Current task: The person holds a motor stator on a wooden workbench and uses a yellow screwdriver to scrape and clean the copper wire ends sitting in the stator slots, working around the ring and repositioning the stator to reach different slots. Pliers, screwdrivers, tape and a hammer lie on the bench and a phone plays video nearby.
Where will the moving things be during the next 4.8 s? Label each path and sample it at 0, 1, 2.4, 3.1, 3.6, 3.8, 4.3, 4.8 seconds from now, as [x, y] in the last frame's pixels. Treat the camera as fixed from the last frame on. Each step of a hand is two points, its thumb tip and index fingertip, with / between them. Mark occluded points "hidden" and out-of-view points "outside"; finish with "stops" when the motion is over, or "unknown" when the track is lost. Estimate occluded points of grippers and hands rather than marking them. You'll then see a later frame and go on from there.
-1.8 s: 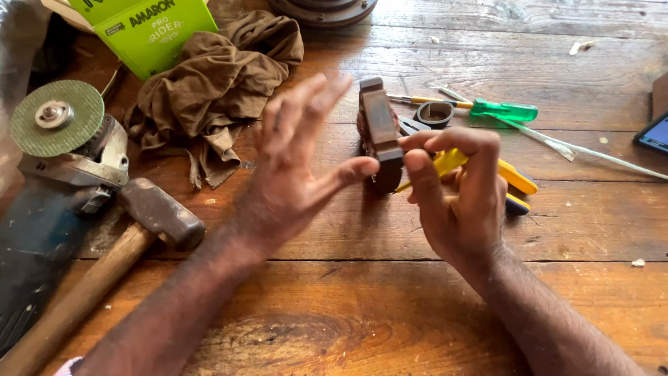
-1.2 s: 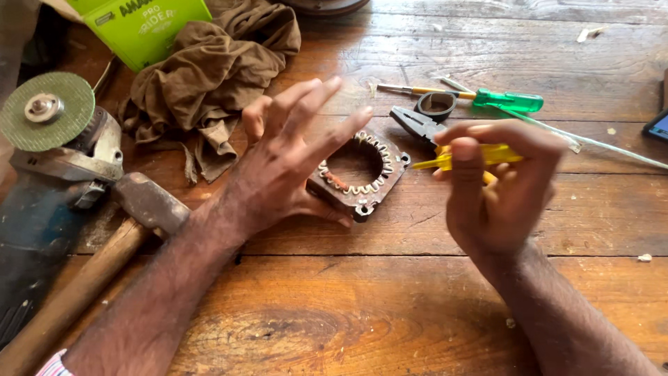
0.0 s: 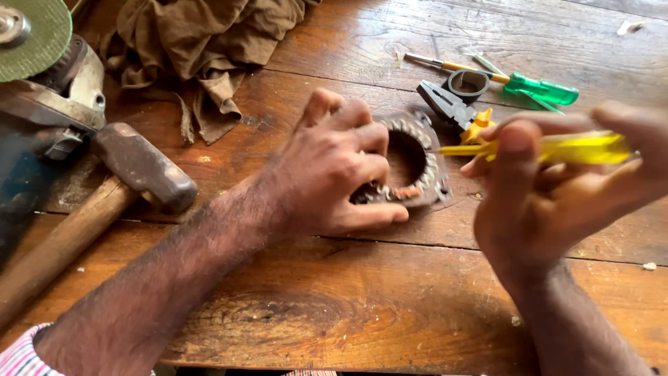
square metal motor stator: [395, 162] [384, 146] stops
yellow screwdriver: [532, 149] [464, 161] [537, 192] [514, 177] [505, 179] [481, 176] [497, 166] [505, 162]
left hand: [400, 222]/[368, 185] [410, 202]/[394, 174] [413, 198]/[398, 98] stops
right hand: [523, 131]/[595, 123] [458, 139]/[464, 146] [513, 155]/[540, 153] [481, 147]/[524, 154] [491, 153]/[535, 154] [480, 152]/[520, 157] [508, 141]/[533, 146] [498, 142]/[534, 141]

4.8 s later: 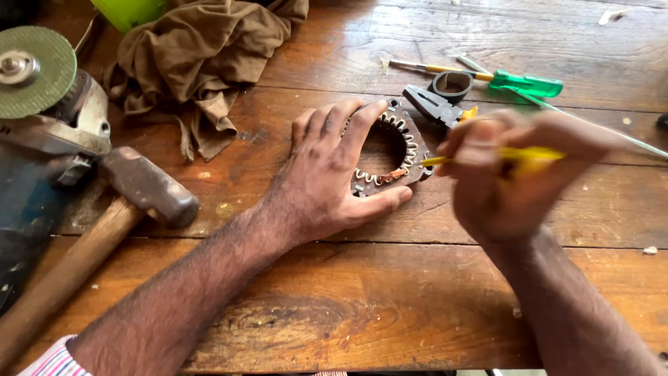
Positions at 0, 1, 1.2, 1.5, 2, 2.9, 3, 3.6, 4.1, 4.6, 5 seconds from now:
yellow screwdriver: [485, 157] [502, 173] [475, 163] [517, 169] [523, 172] [501, 148] [502, 144] [490, 169] [493, 163] [490, 165] [483, 168]
left hand: [404, 197]/[380, 101] [402, 198]/[381, 103] [401, 197]/[379, 102] [404, 197]/[380, 102] [406, 196]/[381, 103] [399, 207]/[387, 156] [395, 209]/[389, 179] [404, 198]/[396, 174] [406, 191]/[395, 181] [403, 193]/[393, 178] [401, 195]/[391, 183]
right hand: [477, 138]/[510, 135] [492, 156]/[473, 154] [510, 150]/[499, 148] [490, 141]/[499, 137] [475, 139]/[493, 142] [495, 121]/[537, 122] [491, 119]/[533, 118] [474, 146]/[522, 143] [477, 136]/[525, 138] [472, 142]/[520, 135] [463, 143]/[511, 138]

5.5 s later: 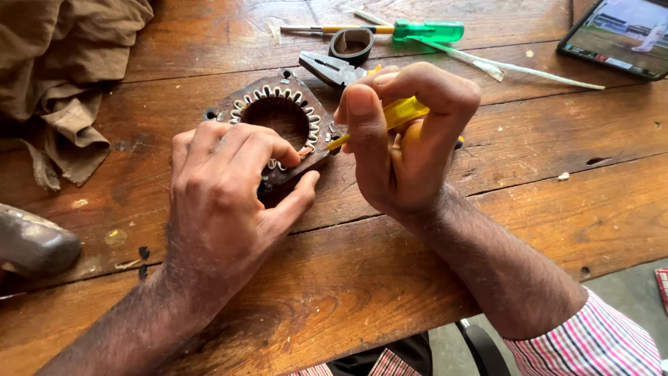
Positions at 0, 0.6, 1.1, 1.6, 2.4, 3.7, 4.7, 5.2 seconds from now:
yellow screwdriver: [378, 121] [374, 119] [376, 113] [381, 91] [340, 147] [370, 117] [365, 107] [390, 98]
left hand: [311, 177]/[287, 157] [311, 173]/[290, 161] [309, 174]/[290, 165] [323, 191]/[259, 75] [322, 171]/[245, 64] [320, 172]/[252, 67] [320, 172]/[251, 68] [325, 180]/[270, 92]
right hand: [356, 103]/[397, 85] [348, 109]/[391, 87] [347, 101]/[404, 79] [357, 90]/[417, 71] [339, 140]/[361, 138] [381, 91]/[400, 85] [393, 64]/[404, 48] [380, 65]/[416, 64]

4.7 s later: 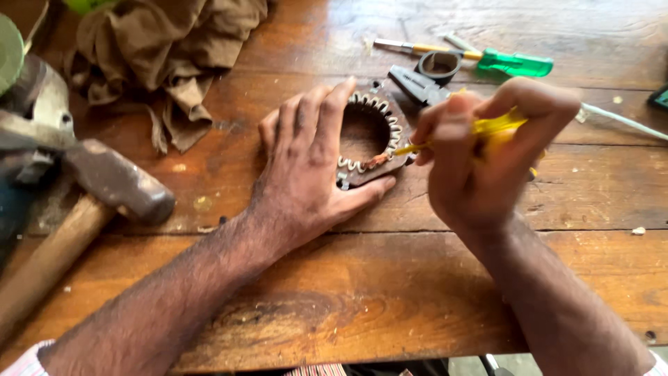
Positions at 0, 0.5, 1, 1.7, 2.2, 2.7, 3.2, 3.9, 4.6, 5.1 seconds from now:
yellow screwdriver: [459, 133] [488, 129] [462, 151] [460, 152] [456, 153] [455, 156] [457, 156] [453, 155] [479, 150] [451, 147]
left hand: [388, 185]/[350, 80] [392, 192]/[362, 103] [387, 183]/[380, 170] [390, 190]/[370, 165] [390, 187]/[377, 168] [392, 189]/[374, 171] [393, 190]/[371, 171] [390, 189]/[380, 168] [397, 199]/[368, 115] [391, 195]/[351, 81]
right hand: [501, 97]/[511, 84] [487, 96]/[522, 100] [446, 128]/[488, 126] [438, 130]/[479, 128] [433, 130]/[477, 129] [428, 136]/[471, 132] [427, 136]/[471, 134] [423, 139]/[471, 134] [449, 128]/[519, 115] [435, 127]/[485, 121]

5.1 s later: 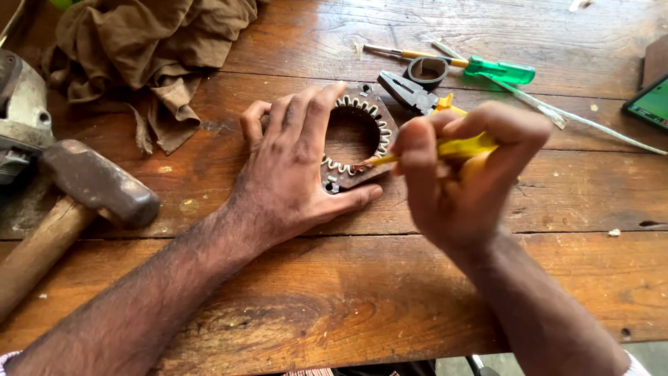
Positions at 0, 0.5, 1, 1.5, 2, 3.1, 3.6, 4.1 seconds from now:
yellow screwdriver: [436, 151] [437, 168] [470, 178] [473, 176] [489, 174] [471, 131] [469, 138] [474, 146]
right hand: [422, 132]/[469, 126] [386, 140]/[426, 129] [394, 139]/[436, 130] [394, 138]/[440, 131] [453, 138]/[507, 140] [460, 105]/[491, 100] [442, 114]/[478, 120] [431, 124]/[468, 122]

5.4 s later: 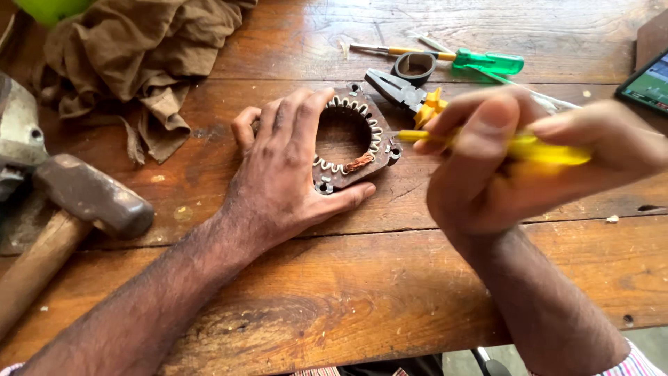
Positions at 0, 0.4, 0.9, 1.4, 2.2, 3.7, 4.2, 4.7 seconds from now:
yellow screwdriver: [491, 145] [448, 137] [452, 138] [454, 158] [438, 151] [458, 151] [477, 147] [448, 136]
left hand: [370, 194]/[327, 91] [371, 192]/[326, 92] [370, 193]/[325, 93] [374, 193]/[329, 88] [371, 193]/[326, 92] [370, 192]/[326, 90] [369, 194]/[326, 93] [378, 196]/[349, 126]
right hand: [485, 111]/[514, 115] [407, 119]/[442, 117] [418, 125]/[445, 125] [417, 128]/[440, 129] [397, 114]/[396, 148] [413, 121]/[447, 120] [429, 116]/[466, 116] [429, 114]/[476, 111]

